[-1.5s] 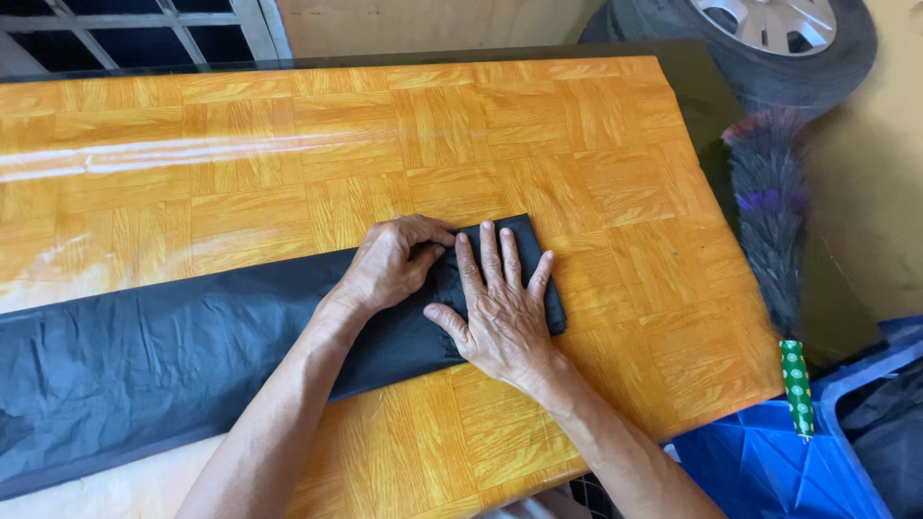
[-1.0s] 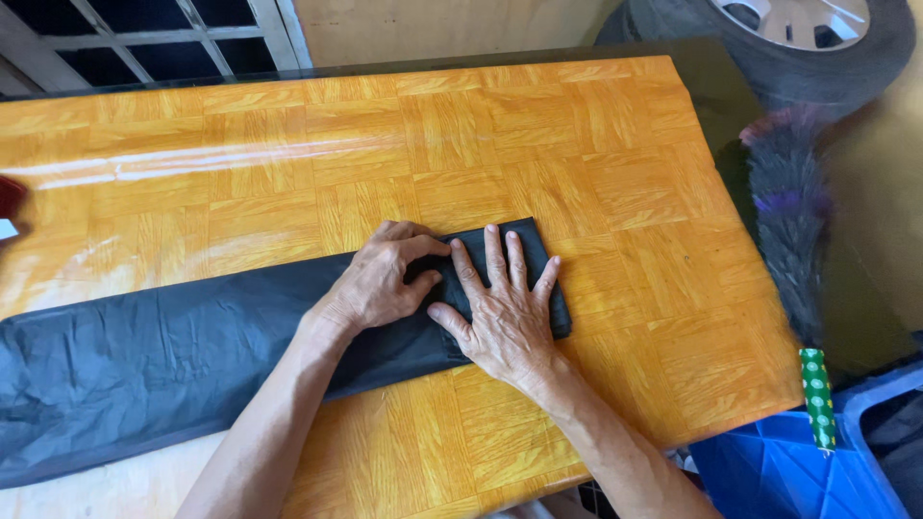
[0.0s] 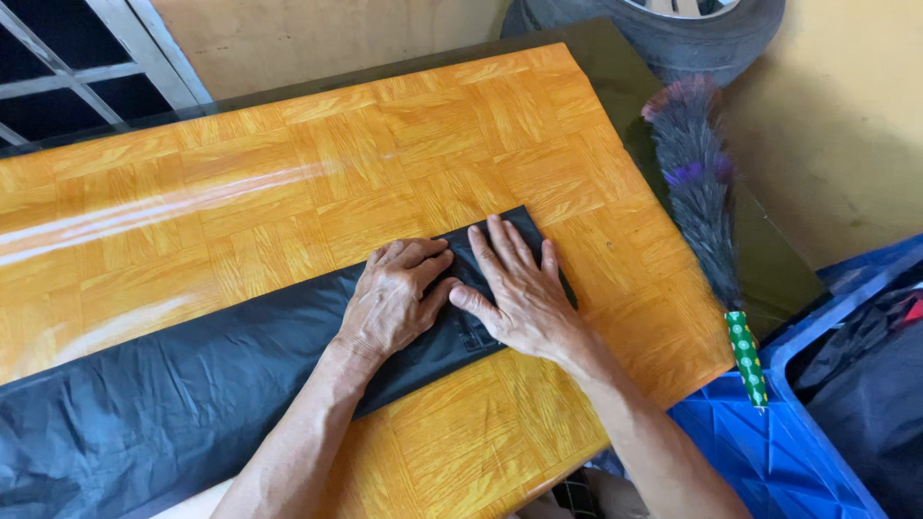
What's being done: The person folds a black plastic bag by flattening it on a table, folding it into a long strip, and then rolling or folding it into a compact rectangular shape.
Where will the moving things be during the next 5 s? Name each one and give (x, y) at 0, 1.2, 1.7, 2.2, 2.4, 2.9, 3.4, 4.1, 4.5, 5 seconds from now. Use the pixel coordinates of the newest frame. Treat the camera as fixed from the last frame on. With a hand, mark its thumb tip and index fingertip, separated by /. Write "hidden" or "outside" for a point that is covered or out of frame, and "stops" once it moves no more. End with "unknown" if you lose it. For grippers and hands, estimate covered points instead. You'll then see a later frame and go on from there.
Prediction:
black plastic bag: (267, 368) (262, 371) (246, 383) (243, 385) (238, 384) (195, 402) (185, 408) (190, 410) (184, 431) (183, 405)
left hand: (455, 291)/(453, 266) (452, 294)/(448, 271) (457, 333)/(445, 281) (450, 342)/(434, 290) (439, 330)/(432, 293) (382, 281)/(382, 270) (376, 301)/(377, 299) (371, 315)/(369, 306) (348, 288)/(359, 299) (356, 290)/(369, 299)
right hand: (456, 299)/(476, 235) (576, 275)/(581, 258) (494, 295)/(527, 278) (449, 331)/(477, 303) (459, 345)/(488, 313) (468, 381)/(444, 301) (462, 375)/(408, 315) (360, 323)/(366, 263) (368, 310)/(366, 257) (423, 279)/(406, 266)

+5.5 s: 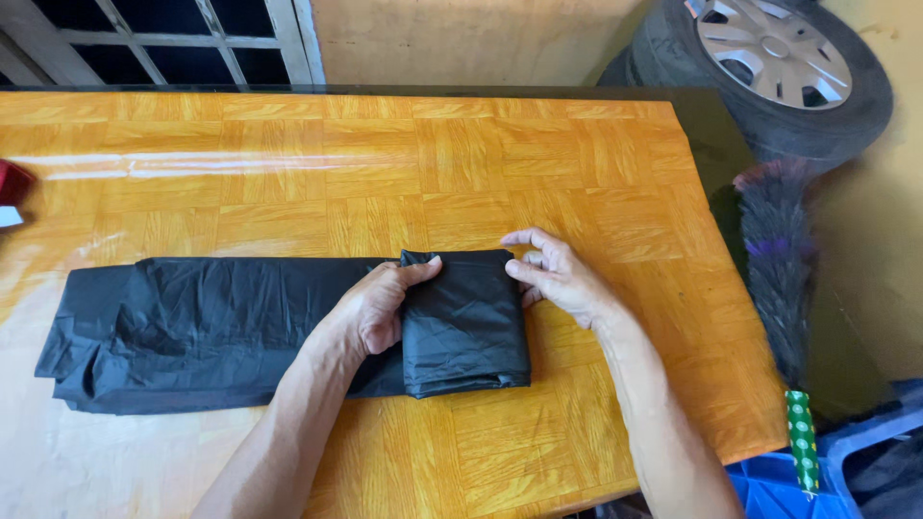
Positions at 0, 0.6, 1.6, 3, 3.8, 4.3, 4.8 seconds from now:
left hand: (456, 268)/(456, 283) (423, 288)/(393, 223) (452, 346)/(445, 272) (448, 385)/(425, 276) (451, 382)/(427, 274) (448, 358)/(429, 275) (449, 359)/(428, 274)
right hand: (504, 276)/(505, 253) (479, 279)/(482, 243) (456, 319)/(481, 273) (476, 295)/(486, 251) (424, 316)/(454, 255) (439, 308)/(469, 248) (469, 319)/(486, 277)

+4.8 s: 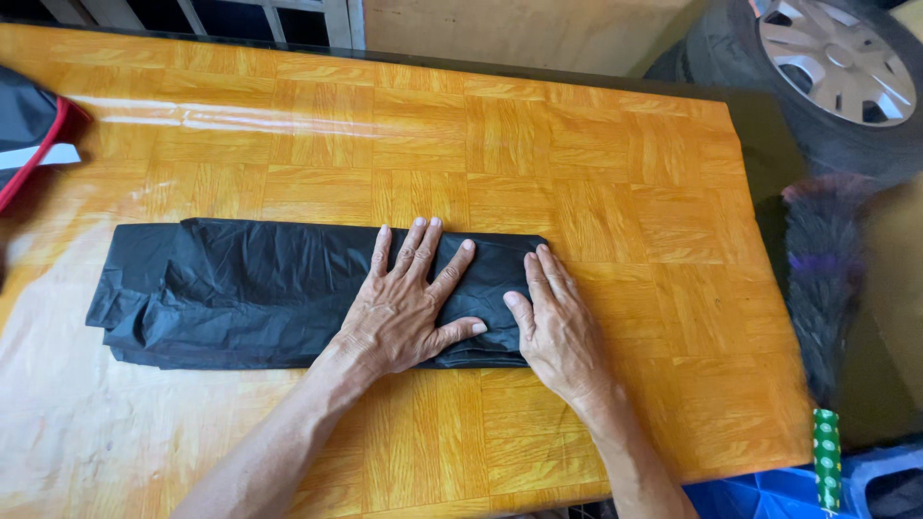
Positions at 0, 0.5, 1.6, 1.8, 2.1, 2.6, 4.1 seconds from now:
black plastic bag: (320, 296) (323, 298) (348, 300) (348, 298) (348, 302) (354, 303) (351, 289)
left hand: (486, 338)/(471, 252) (486, 337)/(470, 252) (327, 374)/(285, 355) (286, 392)/(244, 375) (275, 352)/(262, 352) (318, 345)/(289, 345) (288, 290)/(267, 288)
right hand: (507, 302)/(527, 261) (463, 271)/(485, 224) (440, 301)/(431, 252) (442, 302)/(432, 251) (443, 302)/(434, 251) (442, 302)/(434, 251) (440, 294)/(434, 245)

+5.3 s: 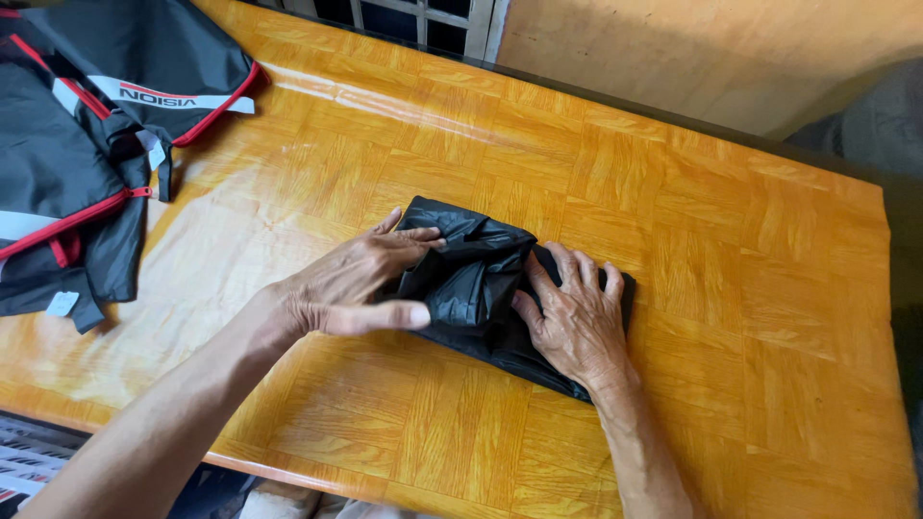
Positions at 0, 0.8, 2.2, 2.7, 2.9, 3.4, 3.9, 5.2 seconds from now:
black plastic bag: (499, 296) (510, 295) (504, 290) (507, 289) (513, 294) (518, 304) (557, 320) (486, 303)
left hand: (421, 317)/(448, 265) (506, 331)/(532, 268) (495, 337)/(531, 250) (513, 336)/(535, 261) (513, 335)/(536, 264) (522, 341)/(541, 271) (550, 340)/(574, 298) (498, 398)/(487, 369)
right hand: (516, 304)/(525, 264) (523, 303)/(529, 268) (515, 291)/(530, 241) (528, 288)/(583, 234) (551, 287)/(615, 261) (617, 284)/(673, 259) (721, 256)/(609, 245) (485, 215)/(516, 256)

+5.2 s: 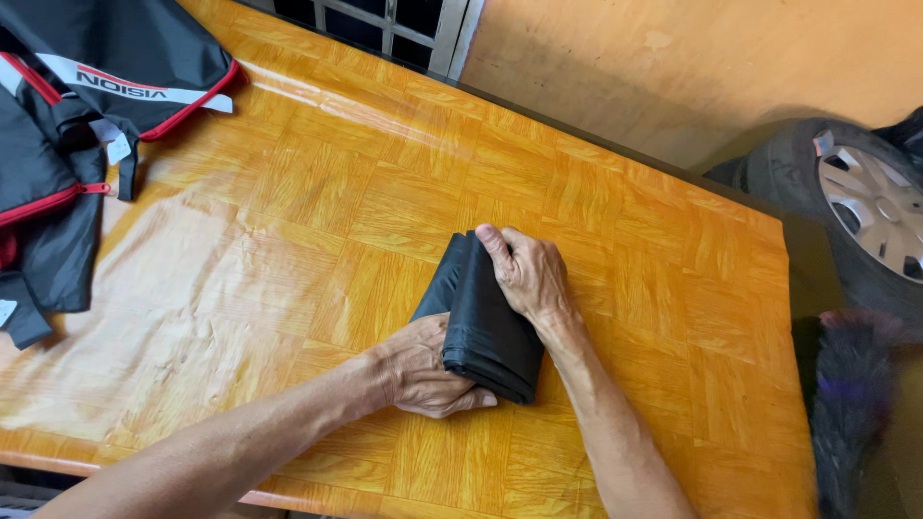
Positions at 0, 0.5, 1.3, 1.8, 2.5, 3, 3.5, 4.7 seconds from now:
black plastic bag: (482, 317) (473, 322) (495, 328) (520, 288) (497, 254) (481, 255) (466, 244) (497, 251)
left hand: (495, 408)/(479, 381) (517, 453)/(494, 426) (497, 296)/(473, 276) (496, 296)/(475, 231) (468, 277)/(428, 239) (460, 220)/(449, 235) (431, 213)/(418, 163) (482, 294)/(466, 251)
right hand: (485, 234)/(507, 273) (463, 239)/(500, 273) (475, 233)/(502, 256) (458, 258)/(500, 236) (562, 234)/(547, 235) (495, 231)/(506, 229) (460, 266)/(484, 229) (446, 301)/(505, 257)

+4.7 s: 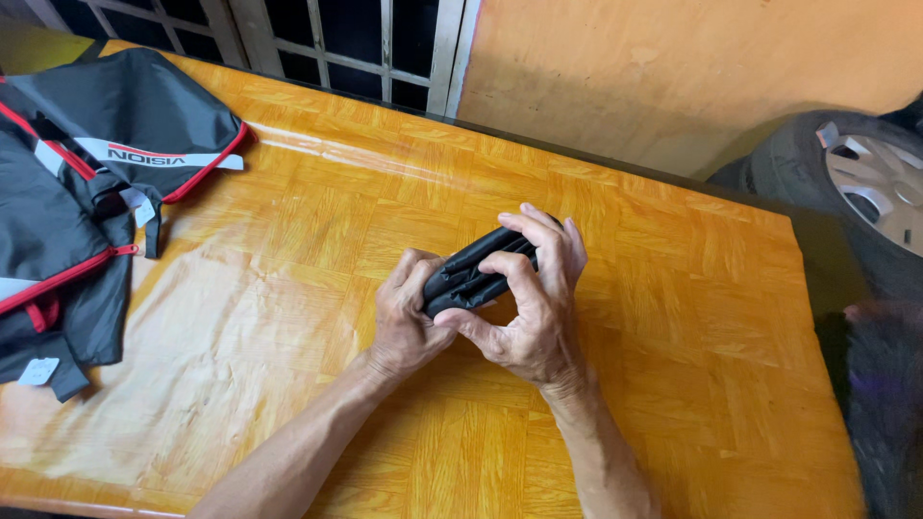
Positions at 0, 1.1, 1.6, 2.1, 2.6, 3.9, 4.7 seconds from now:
black plastic bag: (483, 274) (498, 280) (506, 325) (492, 315) (487, 293) (498, 313) (488, 293)
left hand: (474, 316)/(458, 276) (484, 318)/(472, 282) (492, 298)/(448, 241) (458, 280)/(458, 245) (434, 266)/(429, 241) (477, 343)/(461, 294) (428, 303)/(420, 268)
right hand: (435, 326)/(488, 279) (521, 308)/(559, 258) (563, 232)/(555, 265) (465, 279)/(483, 251) (433, 389)/(432, 286) (478, 339)/(523, 254) (559, 347)/(615, 280)

